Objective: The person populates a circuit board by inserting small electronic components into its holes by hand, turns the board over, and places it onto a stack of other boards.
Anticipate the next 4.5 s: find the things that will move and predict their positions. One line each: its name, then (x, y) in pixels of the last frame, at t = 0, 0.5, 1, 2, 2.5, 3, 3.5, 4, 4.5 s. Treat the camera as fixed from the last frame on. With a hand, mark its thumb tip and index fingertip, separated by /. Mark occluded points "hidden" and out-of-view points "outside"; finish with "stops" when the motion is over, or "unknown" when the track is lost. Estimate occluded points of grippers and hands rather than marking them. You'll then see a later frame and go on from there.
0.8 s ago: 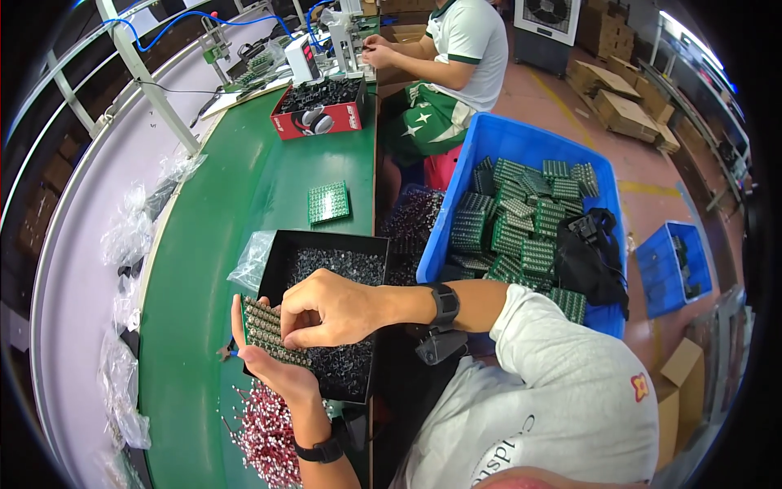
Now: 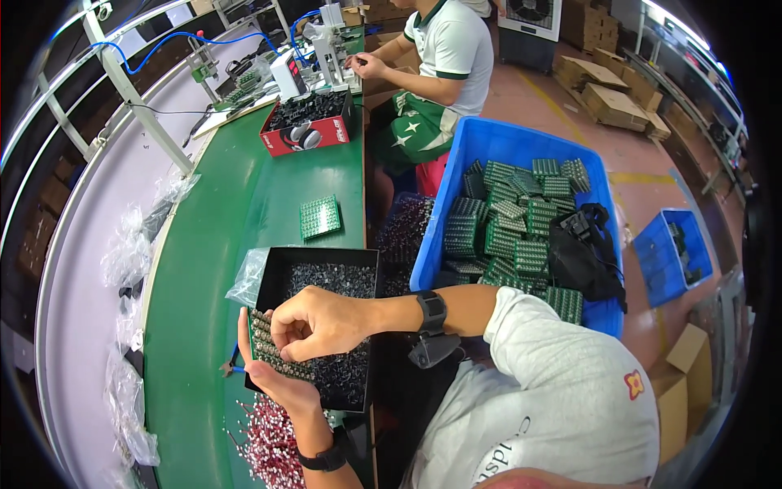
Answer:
left hand: (240, 368)/(241, 310) (240, 362)/(248, 309) (229, 350)/(256, 296) (229, 364)/(252, 299) (248, 364)/(270, 298) (233, 357)/(259, 304) (231, 355)/(250, 304) (226, 359)/(243, 307) (219, 367)/(236, 313)
right hand: (287, 356)/(289, 351) (278, 359)/(274, 340) (288, 331)/(285, 329) (295, 350)/(284, 337) (292, 354)/(283, 343) (293, 352)/(283, 343) (298, 347)/(292, 341) (296, 364)/(290, 357) (300, 358)/(295, 352)

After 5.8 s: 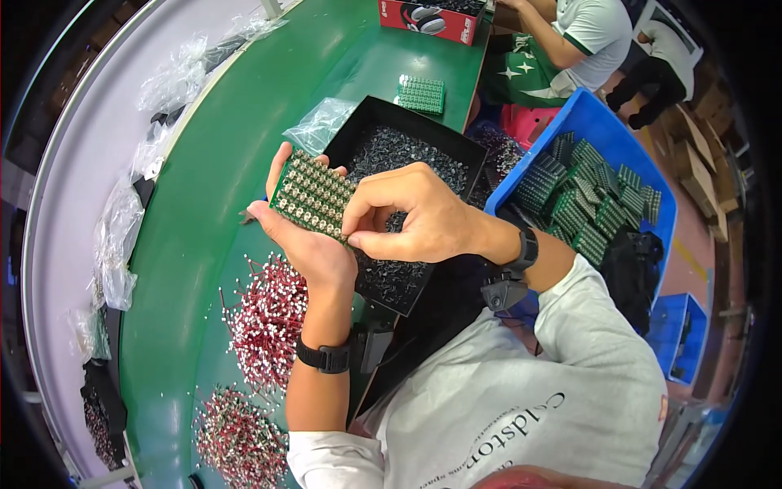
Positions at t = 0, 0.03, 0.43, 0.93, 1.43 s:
green circuit board with rows of metal components: (314, 198) (314, 198) (328, 194) (351, 180) (407, 67)
left hand: (243, 205)/(289, 147) (244, 205)/(289, 147) (252, 194)/(308, 133) (383, 178)/(326, 141) (375, 190)/(325, 146)
right hand: (360, 242)/(355, 231) (361, 240)/(356, 231) (382, 142)/(372, 135) (378, 167)/(347, 152) (432, 50)/(420, 36)

